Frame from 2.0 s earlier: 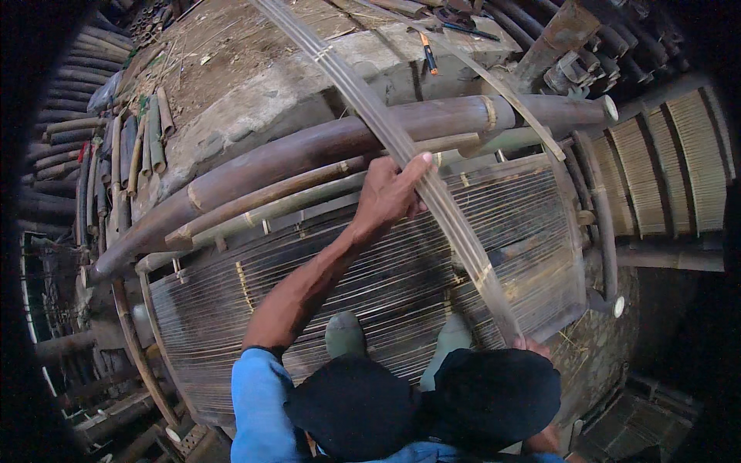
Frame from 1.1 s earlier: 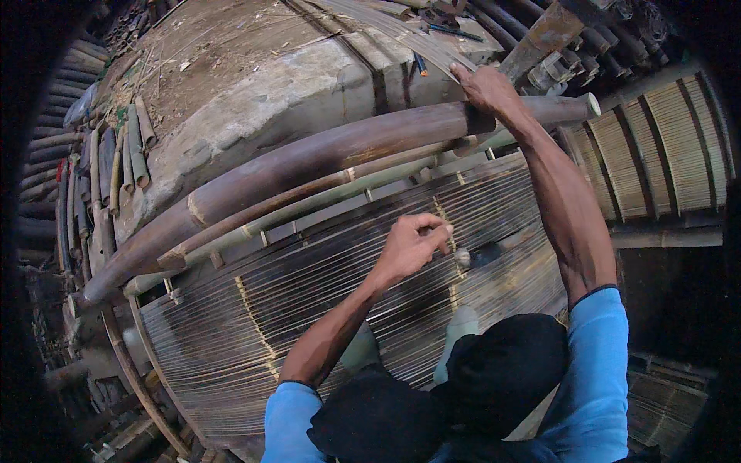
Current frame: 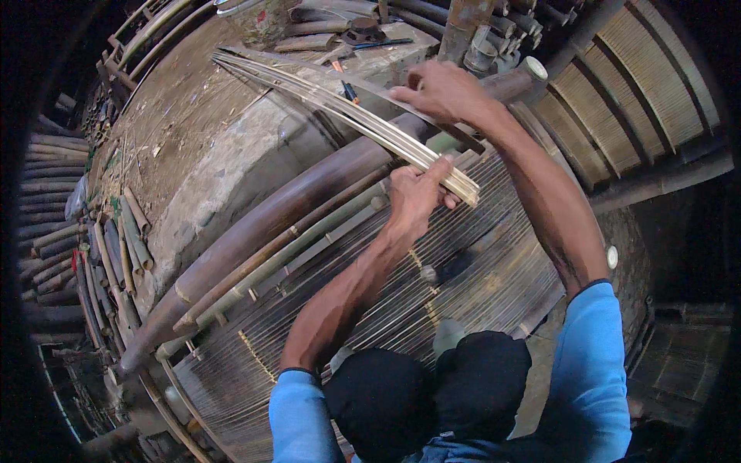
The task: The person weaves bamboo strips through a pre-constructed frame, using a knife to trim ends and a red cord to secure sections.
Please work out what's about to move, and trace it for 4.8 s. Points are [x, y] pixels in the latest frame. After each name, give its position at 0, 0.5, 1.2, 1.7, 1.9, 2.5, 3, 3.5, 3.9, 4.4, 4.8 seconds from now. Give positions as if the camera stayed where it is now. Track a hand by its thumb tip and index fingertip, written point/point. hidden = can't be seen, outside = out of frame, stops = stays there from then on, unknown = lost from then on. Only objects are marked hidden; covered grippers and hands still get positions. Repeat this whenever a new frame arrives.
bundle of pale split bamboo strips: [357, 117] [368, 107] [366, 106] [356, 100] [352, 105] [367, 109] [364, 111] [352, 102] [351, 104] stops
left hand: [447, 158]/[454, 173] [458, 143]/[463, 162] [456, 149]/[456, 155] [454, 148]/[457, 154] [454, 149]/[457, 156] [457, 149]/[461, 155] [453, 149]/[456, 154] [442, 151]/[453, 161] [436, 153]/[448, 165] [431, 155]/[446, 168] [432, 160]/[443, 175]
right hand: [392, 102]/[416, 96] [436, 129]/[436, 129] [433, 132]/[434, 125] [433, 134]/[433, 123] [434, 133]/[436, 121] [436, 131]/[437, 125] [440, 128]/[442, 113] [452, 138]/[460, 129] [453, 167]/[461, 162] [457, 176]/[460, 163] [470, 183]/[465, 170]

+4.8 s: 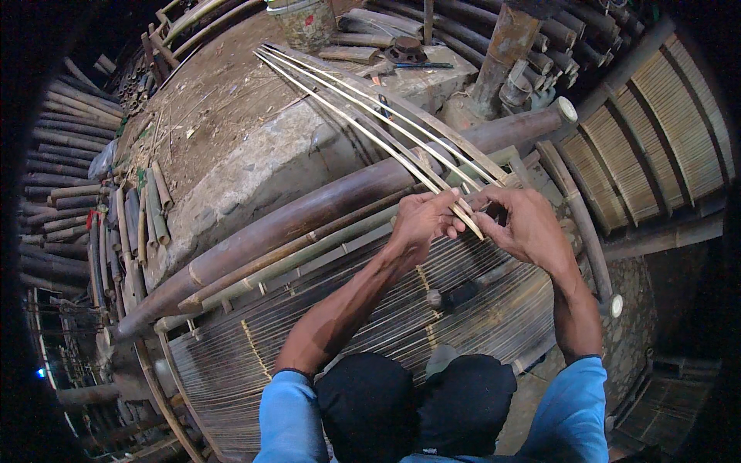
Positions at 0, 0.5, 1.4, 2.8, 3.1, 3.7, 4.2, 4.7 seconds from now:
bundle of pale split bamboo strips: [381, 127] [384, 129] [401, 123] [399, 120] [386, 120] [387, 120] [394, 123] [429, 147]
left hand: [453, 189]/[462, 205] [455, 186]/[465, 204] [462, 177]/[467, 183] [460, 161]/[461, 169] [451, 152]/[455, 160] [464, 159]/[465, 172] [463, 158]/[464, 173] [342, 262]/[334, 252]
right hand: [486, 217]/[483, 204] [502, 224]/[496, 210] [499, 220]/[503, 215] [468, 170]/[471, 171] [456, 163]/[463, 160] [463, 180]/[465, 188] [460, 178]/[463, 188] [485, 198]/[482, 200]

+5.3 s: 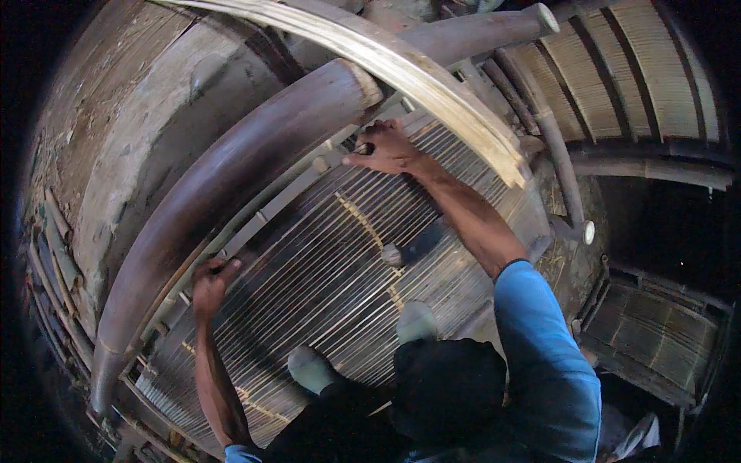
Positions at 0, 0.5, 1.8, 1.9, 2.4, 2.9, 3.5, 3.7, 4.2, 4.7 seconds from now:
bundle of long bamboo strips, dark on one side: [287, 206] [273, 210] [354, 318] [356, 320] [258, 283] [263, 145] [240, 179] [259, 152] [230, 94] [215, 141]
left hand: [230, 263]/[219, 271] [221, 267]/[215, 279] [266, 339]/[268, 359] [311, 326]/[307, 349] [265, 331]/[253, 338] [368, 289]/[344, 291] [328, 217]/[346, 249] [320, 167]/[335, 193] [282, 98]/[298, 111] [380, 229]/[374, 224]
right hand: [343, 164]/[358, 145] [333, 159]/[353, 140] [462, 224]/[476, 224] [505, 212]/[517, 220] [522, 204]/[530, 218] [478, 221]/[483, 234] [462, 283]/[480, 283] [470, 295]/[480, 297] [275, 121]/[321, 156] [223, 131]/[291, 162]

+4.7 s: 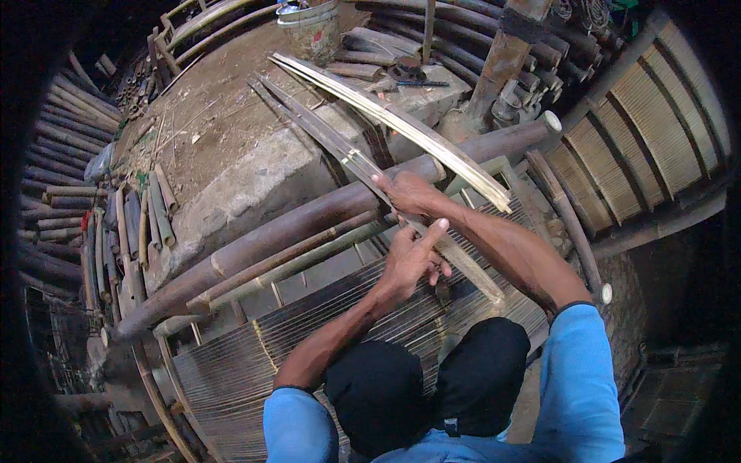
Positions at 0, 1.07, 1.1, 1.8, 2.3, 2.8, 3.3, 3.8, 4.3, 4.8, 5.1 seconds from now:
bundle of long bamboo strips, dark on one side: [373, 176] [377, 194] [379, 193] [368, 195] [384, 200] [380, 200] [370, 202] [365, 194] [388, 199] [391, 171] [390, 173]
left hand: [443, 224]/[440, 236] [431, 244]/[431, 252] [433, 243]/[432, 252] [430, 244]/[430, 253] [430, 237]/[435, 247] [431, 239]/[434, 248] [430, 240]/[431, 247] [432, 239]/[432, 239] [425, 232]/[429, 230] [411, 233]/[409, 227] [411, 235]/[408, 230]
right hand: [373, 175]/[398, 207] [387, 154]/[386, 152] [388, 152]/[387, 151] [374, 177]/[387, 173] [381, 187]/[392, 190] [380, 160]/[390, 163] [384, 156]/[390, 144] [400, 199]/[405, 188] [448, 265]/[435, 244] [417, 213]/[413, 208] [408, 206]/[409, 209]

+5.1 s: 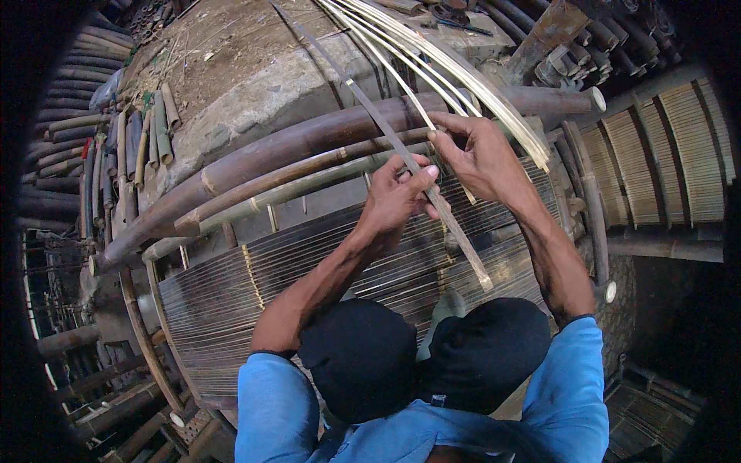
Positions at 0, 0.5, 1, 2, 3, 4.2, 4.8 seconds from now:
bundle of long bamboo strips, dark on one side: [417, 104] [408, 115] [427, 98] [437, 92] [398, 32] stops
set of dark bamboo slats: hidden hidden [350, 212] [350, 212] [350, 212] [464, 142] [301, 219]
left hand: [435, 169]/[431, 163] [430, 164]/[413, 150] [434, 160]/[419, 149] [414, 174]/[409, 181] [351, 237]/[334, 227] [317, 249]/[298, 229] [245, 280]/[228, 278]
right hand: [438, 134]/[437, 138] [443, 153]/[440, 141] [463, 144]/[474, 146] [476, 157]/[475, 140] [496, 280]/[486, 262] [516, 142]/[518, 145] [420, 189]/[422, 170]

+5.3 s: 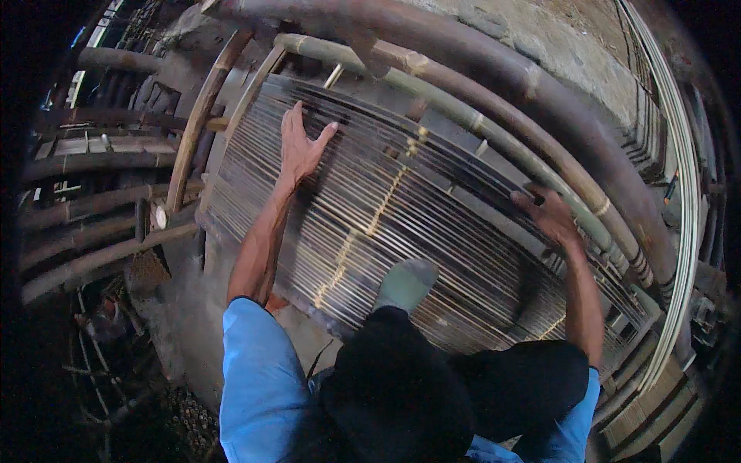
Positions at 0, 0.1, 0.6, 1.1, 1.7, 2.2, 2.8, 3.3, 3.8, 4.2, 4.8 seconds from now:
set of dark bamboo slats: [446, 156] [437, 151] [414, 132] [414, 127] [403, 116] [442, 153] [426, 141] [327, 91] [304, 57] [330, 80] [329, 74]
left hand: [333, 127]/[298, 102] [331, 113]/[295, 90] [331, 106]/[303, 85] [341, 91]/[317, 66] [336, 67]/[316, 48] [341, 95]/[318, 71] [257, 122]/[238, 102] [296, 82]/[281, 54] [308, 74]/[296, 53] [299, 74]/[287, 57] [304, 77]/[294, 63]
right hand: [513, 196]/[530, 190] [506, 195]/[525, 188] [493, 182]/[500, 186] [501, 179]/[514, 191] [498, 202]/[517, 203] [492, 202]/[508, 188] [425, 156]/[440, 122] [349, 140]/[379, 124] [350, 125]/[381, 109] [320, 100]/[328, 67] [354, 43]/[360, 3]

